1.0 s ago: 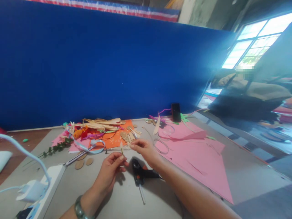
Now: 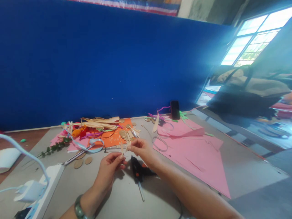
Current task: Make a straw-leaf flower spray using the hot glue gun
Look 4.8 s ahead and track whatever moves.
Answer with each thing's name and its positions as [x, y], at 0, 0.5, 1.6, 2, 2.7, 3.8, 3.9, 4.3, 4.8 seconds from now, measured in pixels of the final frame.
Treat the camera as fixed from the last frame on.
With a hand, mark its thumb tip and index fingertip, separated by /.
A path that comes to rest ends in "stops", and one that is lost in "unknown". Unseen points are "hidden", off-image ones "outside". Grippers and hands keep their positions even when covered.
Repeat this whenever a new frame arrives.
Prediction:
right hand: [127, 146]/[131, 147] [127, 146]/[132, 146] [125, 149]/[127, 147] [124, 150]/[128, 148] [125, 152]/[131, 147] [125, 153]/[126, 143] stops

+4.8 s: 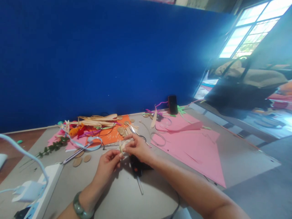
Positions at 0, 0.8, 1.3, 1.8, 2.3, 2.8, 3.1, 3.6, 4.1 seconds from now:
black hot glue gun: [136, 166] [136, 166] [136, 166] [136, 166] [136, 166] [136, 166] [136, 165] [137, 145] [133, 142]
straw-leaf flower spray: [122, 148] [123, 148] [123, 147] [123, 147] [123, 147] [121, 146] [117, 143] stops
small straw leaf: [124, 145] [124, 145] [125, 144] [125, 144] [125, 144] [123, 144] [119, 142] [118, 141] hidden
left hand: [122, 153]/[121, 155] [122, 153]/[122, 154] [123, 153]/[122, 153] [123, 154]/[123, 155] [123, 153]/[123, 155] [121, 151]/[121, 154] [118, 148]/[118, 150] stops
right hand: [123, 150]/[125, 140] [124, 149]/[126, 139] [123, 147]/[126, 139] [124, 148]/[126, 139] [122, 148]/[125, 141] [124, 145]/[126, 138] [148, 172]/[144, 164] [139, 151]/[140, 146] [131, 148]/[137, 154]

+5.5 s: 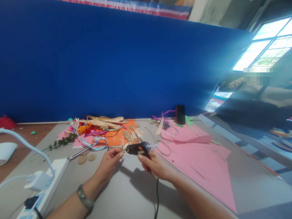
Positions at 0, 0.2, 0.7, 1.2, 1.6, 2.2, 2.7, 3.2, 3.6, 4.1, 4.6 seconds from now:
right hand: [138, 155]/[146, 169] [138, 155]/[146, 168] [139, 156]/[146, 169] [138, 157]/[146, 168] [138, 156]/[145, 166] [139, 156]/[145, 165] [139, 157]/[145, 166] [139, 156]/[144, 164] stops

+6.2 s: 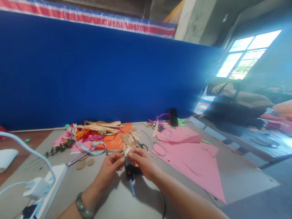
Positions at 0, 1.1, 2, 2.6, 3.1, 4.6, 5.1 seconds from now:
right hand: [128, 153]/[128, 157] [128, 152]/[131, 160] [128, 152]/[130, 160] [127, 156]/[126, 160] [125, 158]/[125, 158] [127, 159]/[124, 158] [124, 163]/[124, 162]

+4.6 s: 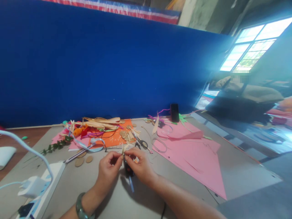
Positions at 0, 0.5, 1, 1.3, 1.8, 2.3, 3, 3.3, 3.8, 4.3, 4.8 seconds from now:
right hand: [126, 156]/[123, 155] [123, 160]/[123, 160] [124, 158]/[124, 161] [123, 161]/[123, 163] [124, 162]/[124, 164] [122, 164]/[124, 166] [122, 166]/[124, 167] [127, 157]/[127, 155] [127, 157]/[126, 158] stops

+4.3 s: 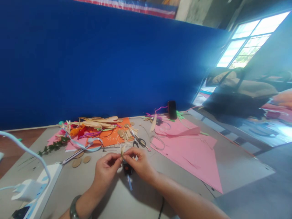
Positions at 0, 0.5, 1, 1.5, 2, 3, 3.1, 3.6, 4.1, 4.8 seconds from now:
straw-leaf flower spray: [123, 151] [123, 151] [123, 151] [121, 151] [120, 150] [120, 149] [120, 149] [119, 149] [115, 148] [116, 147]
left hand: [124, 158]/[122, 158] [123, 158]/[122, 159] [122, 158]/[122, 158] [121, 157]/[121, 158] [121, 156]/[120, 156] [121, 155]/[120, 156] [121, 155]/[120, 156] [121, 155]/[119, 155] [117, 152]/[116, 152] [116, 153]/[118, 152]
right hand: [124, 156]/[123, 157] [123, 156]/[123, 158] [123, 156]/[122, 157] [124, 158]/[121, 156] [125, 160]/[120, 156] [124, 160]/[120, 156] [124, 161]/[119, 156] [125, 160]/[119, 156] [119, 162]/[123, 159] [121, 159]/[122, 161]

